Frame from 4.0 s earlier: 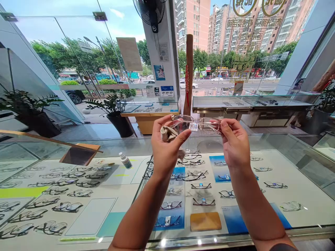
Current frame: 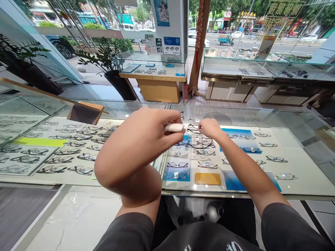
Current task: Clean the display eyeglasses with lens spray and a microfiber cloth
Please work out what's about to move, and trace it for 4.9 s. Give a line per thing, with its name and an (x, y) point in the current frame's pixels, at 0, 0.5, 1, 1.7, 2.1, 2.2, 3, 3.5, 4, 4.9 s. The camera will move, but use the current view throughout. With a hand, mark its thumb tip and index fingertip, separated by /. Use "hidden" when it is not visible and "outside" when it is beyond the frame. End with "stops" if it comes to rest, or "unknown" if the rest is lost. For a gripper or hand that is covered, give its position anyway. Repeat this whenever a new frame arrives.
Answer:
black browline eyeglasses: (195, 128) (206, 131) (204, 130) (207, 128) (210, 130) (211, 130) (220, 127) (230, 122) (241, 115) (252, 114)
beige microfiber cloth: (175, 128) (179, 124) (185, 133) (188, 132) (187, 133) (186, 136) (188, 131) (195, 134) (112, 122) hidden
left hand: (179, 132)/(171, 139) (194, 112)/(189, 124) (200, 128)/(197, 129) (202, 129)/(197, 131) (199, 128)/(195, 131) (194, 126)/(190, 129) (199, 131)/(198, 119) (205, 133)/(203, 130) (112, 125)/(104, 115) unknown
right hand: (201, 129)/(200, 131) (211, 122)/(208, 122) (206, 130)/(199, 129) (203, 126)/(202, 126) (206, 128)/(206, 130) (208, 127)/(210, 131) (215, 123)/(215, 127) (222, 119)/(220, 121) (242, 113)/(240, 114) (245, 113)/(242, 114)

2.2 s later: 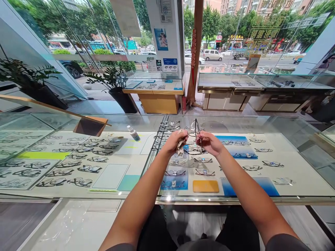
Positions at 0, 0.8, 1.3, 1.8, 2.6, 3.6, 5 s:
black browline eyeglasses: (197, 135) (203, 131) (210, 127) (222, 122) (228, 120) (211, 107) (221, 103)
beige microfiber cloth: (181, 143) (182, 138) (189, 140) (116, 133) hidden hidden hidden
small lens spray bottle: (133, 134) (133, 134) (133, 134) (133, 134) hidden (185, 109) (196, 117)
left hand: (188, 134)/(184, 137) (192, 137)/(191, 127) (198, 139)/(197, 137) (115, 136)/(109, 127) unknown
right hand: (200, 134)/(203, 137) (205, 130)/(206, 134) (211, 126)/(210, 128) (228, 120)/(227, 121) (230, 120)/(228, 121) (207, 113)/(209, 118) (214, 107)/(214, 112)

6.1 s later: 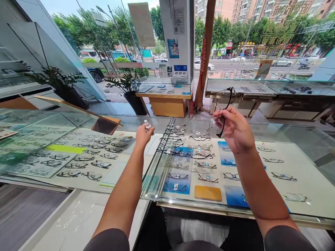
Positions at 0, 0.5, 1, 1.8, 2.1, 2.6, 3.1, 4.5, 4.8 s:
right hand: (223, 111)/(224, 115) (219, 112)/(221, 116) (225, 110)/(227, 115) (221, 109)/(222, 113) (220, 108)/(221, 114) (219, 108)/(219, 114) (220, 109)/(220, 114) (219, 109)/(219, 114) (216, 111)/(217, 117)

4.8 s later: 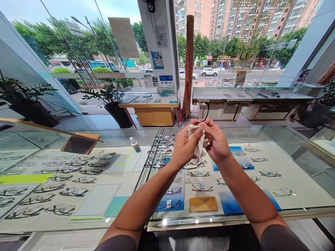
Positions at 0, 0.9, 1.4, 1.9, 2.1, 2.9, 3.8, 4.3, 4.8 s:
black browline eyeglasses: (204, 121) (206, 121) (204, 122) (196, 129) (193, 132) (192, 133) (199, 127) (200, 133) (202, 134)
beige microfiber cloth: (197, 139) (197, 140) (191, 137) (182, 131) (180, 131) (184, 133) (170, 127) (174, 131) (176, 133)
left hand: (204, 129)/(203, 129) (201, 128)/(205, 132) (196, 122)/(201, 128) (176, 113)/(182, 128) (186, 119)/(186, 129) (185, 118)/(188, 128) (174, 116)/(176, 118) (194, 139)/(189, 113) (197, 141)/(190, 115)
right hand: (201, 122)/(203, 127) (205, 121)/(204, 125) (202, 123)/(201, 125) (196, 130)/(196, 136) (193, 133)/(194, 138) (190, 135)/(191, 140) (200, 128)/(201, 133) (201, 131)/(202, 137) (201, 133)/(203, 139)

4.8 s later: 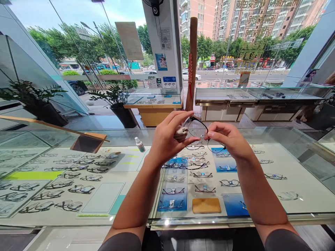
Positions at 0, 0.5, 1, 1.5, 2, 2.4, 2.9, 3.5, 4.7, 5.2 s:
black browline eyeglasses: (207, 134) (202, 123) (195, 114) (199, 112) (200, 111) (200, 111) (198, 111) (199, 110) (197, 110) (196, 109)
beige microfiber cloth: (181, 133) (172, 129) (164, 127) (165, 127) (168, 125) (168, 125) (166, 127) (168, 125) (167, 129) (167, 126)
left hand: (201, 141)/(195, 115) (195, 132)/(182, 109) (187, 125)/(168, 107) (188, 125)/(174, 108) (189, 125)/(176, 107) (190, 124)/(177, 106) (189, 124)/(172, 105) (189, 122)/(174, 104) (189, 123)/(169, 104) (188, 120)/(170, 102)
right hand: (206, 133)/(208, 139) (215, 128)/(213, 121) (211, 129)/(221, 112) (216, 124)/(223, 110) (215, 126)/(227, 110) (216, 128)/(228, 110) (215, 126)/(222, 110) (218, 129)/(229, 109) (219, 125)/(225, 105) (220, 127)/(226, 107)

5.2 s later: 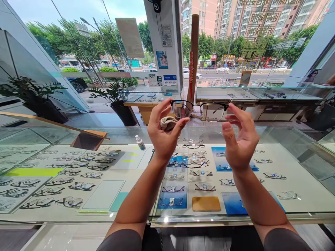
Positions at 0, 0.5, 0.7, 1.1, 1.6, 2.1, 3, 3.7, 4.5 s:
black browline eyeglasses: (198, 107) (197, 107) (198, 107) (197, 107) (197, 108) (197, 107) (203, 113) stops
beige microfiber cloth: (169, 123) (169, 123) (169, 123) (167, 124) (165, 126) (167, 123) (170, 130) (171, 130) (173, 132)
left hand: (189, 119)/(172, 99) (190, 118)/(173, 99) (190, 118)/(173, 100) (189, 119)/(170, 100) (186, 119)/(169, 102) (188, 118)/(172, 101) (192, 128)/(170, 104) (194, 129)/(172, 105) (198, 128)/(177, 106)
right hand: (222, 125)/(229, 105) (223, 125)/(229, 106) (223, 125)/(228, 106) (222, 125)/(229, 106) (221, 124)/(224, 110) (222, 126)/(227, 106) (229, 121)/(229, 109) (229, 121)/(230, 111) (233, 118)/(230, 113)

